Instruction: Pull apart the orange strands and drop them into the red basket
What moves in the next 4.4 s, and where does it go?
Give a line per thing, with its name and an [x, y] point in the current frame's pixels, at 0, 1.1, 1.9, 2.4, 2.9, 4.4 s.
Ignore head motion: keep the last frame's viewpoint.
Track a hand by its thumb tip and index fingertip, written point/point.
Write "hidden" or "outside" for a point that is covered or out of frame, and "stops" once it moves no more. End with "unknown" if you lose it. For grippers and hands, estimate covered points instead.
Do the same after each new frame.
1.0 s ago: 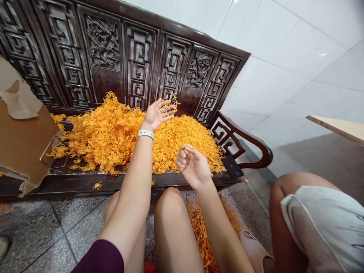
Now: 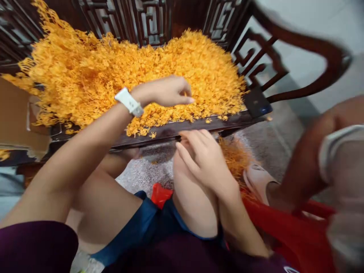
small orange plastic sprig: hidden hidden [240, 81] [276, 8] [191, 110] hidden
right hand: [176, 148]/[172, 141] [201, 163]/[203, 160] [238, 83]/[239, 86] outside/[289, 6] [190, 97]/[190, 102] [127, 139]/[128, 141]

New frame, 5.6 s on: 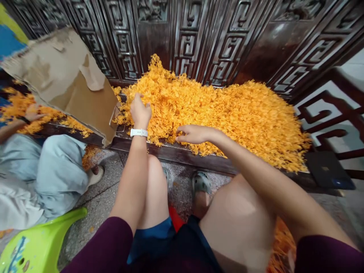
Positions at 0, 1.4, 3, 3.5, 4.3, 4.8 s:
long branched orange plastic strand: hidden [190, 104] hidden hidden [258, 60] [218, 137]
left hand: [148, 104]/[145, 97] [181, 112]/[171, 90] [170, 119]/[159, 96] [169, 119]/[152, 99] [227, 112]/[225, 95] [234, 117]/[226, 116]
right hand: [175, 143]/[176, 139] [192, 91]/[194, 97] unknown

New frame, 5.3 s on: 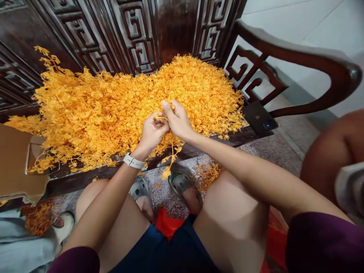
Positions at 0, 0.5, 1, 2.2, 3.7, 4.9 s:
long branched orange plastic strand: [169, 140] [168, 133] [157, 132] [152, 130] [154, 130] [141, 135]
left hand: [172, 125]/[167, 119] [165, 112]/[163, 118] [156, 111]/[153, 114] [152, 106]/[150, 109] [154, 112]/[151, 117] [145, 112]/[144, 115]
right hand: [159, 101]/[167, 112] [165, 93]/[168, 112] [151, 98]/[156, 109] [144, 95]/[151, 108] [142, 88]/[153, 110] [154, 96]/[166, 106]

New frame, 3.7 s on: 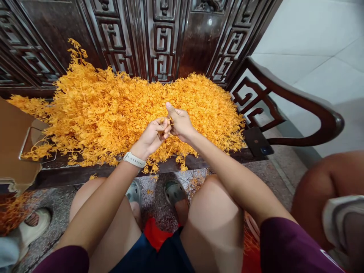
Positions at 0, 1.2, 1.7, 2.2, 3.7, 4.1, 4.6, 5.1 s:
long branched orange plastic strand: [168, 138] [153, 140] [152, 131] [160, 124] [147, 130] [146, 129] [139, 137] [121, 126]
left hand: [171, 122]/[167, 126] [162, 120]/[160, 122] [144, 99]/[157, 107] [141, 97]/[167, 106] [144, 102]/[144, 103] [132, 96]/[129, 100] [136, 101]/[134, 104] [113, 95]/[111, 96]
right hand: [166, 99]/[170, 119] [175, 107]/[182, 118] [166, 113]/[168, 109] [156, 122]/[163, 102] [162, 111]/[154, 114] [159, 118]/[159, 115] [136, 152]/[143, 158] [177, 105]/[175, 112]

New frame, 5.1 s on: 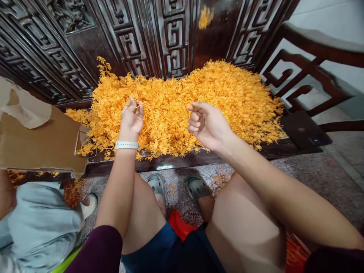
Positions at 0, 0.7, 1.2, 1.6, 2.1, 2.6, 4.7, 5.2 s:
long branched orange plastic strand: [142, 125] [165, 137] [179, 127] [179, 115] [166, 118] [146, 110] [183, 119] [183, 122]
left hand: [133, 99]/[132, 99] [154, 94]/[151, 102] [185, 117]/[183, 114] [182, 107]/[178, 112] [171, 103]/[163, 115] [123, 89]/[133, 95] [190, 111]/[183, 114] [190, 114]/[186, 117]
right hand: [191, 98]/[190, 105] [163, 119]/[173, 118] [183, 94]/[184, 110] [188, 93]/[191, 109] [159, 126]/[167, 133] [197, 119]/[179, 131] unknown

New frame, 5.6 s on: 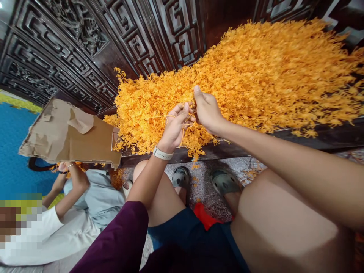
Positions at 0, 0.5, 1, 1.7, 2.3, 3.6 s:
long branched orange plastic strand: [189, 120] [186, 119] [187, 119] [189, 131] [182, 133] [169, 134]
left hand: [189, 102]/[188, 109] [178, 99]/[178, 106] [187, 100]/[184, 107] [186, 114]/[180, 111] [182, 128]/[182, 116] [181, 120]/[179, 124]
right hand: [194, 81]/[189, 102] [195, 82]/[187, 99] [188, 85]/[188, 104] [180, 89]/[184, 109] [177, 103]/[182, 120] unknown

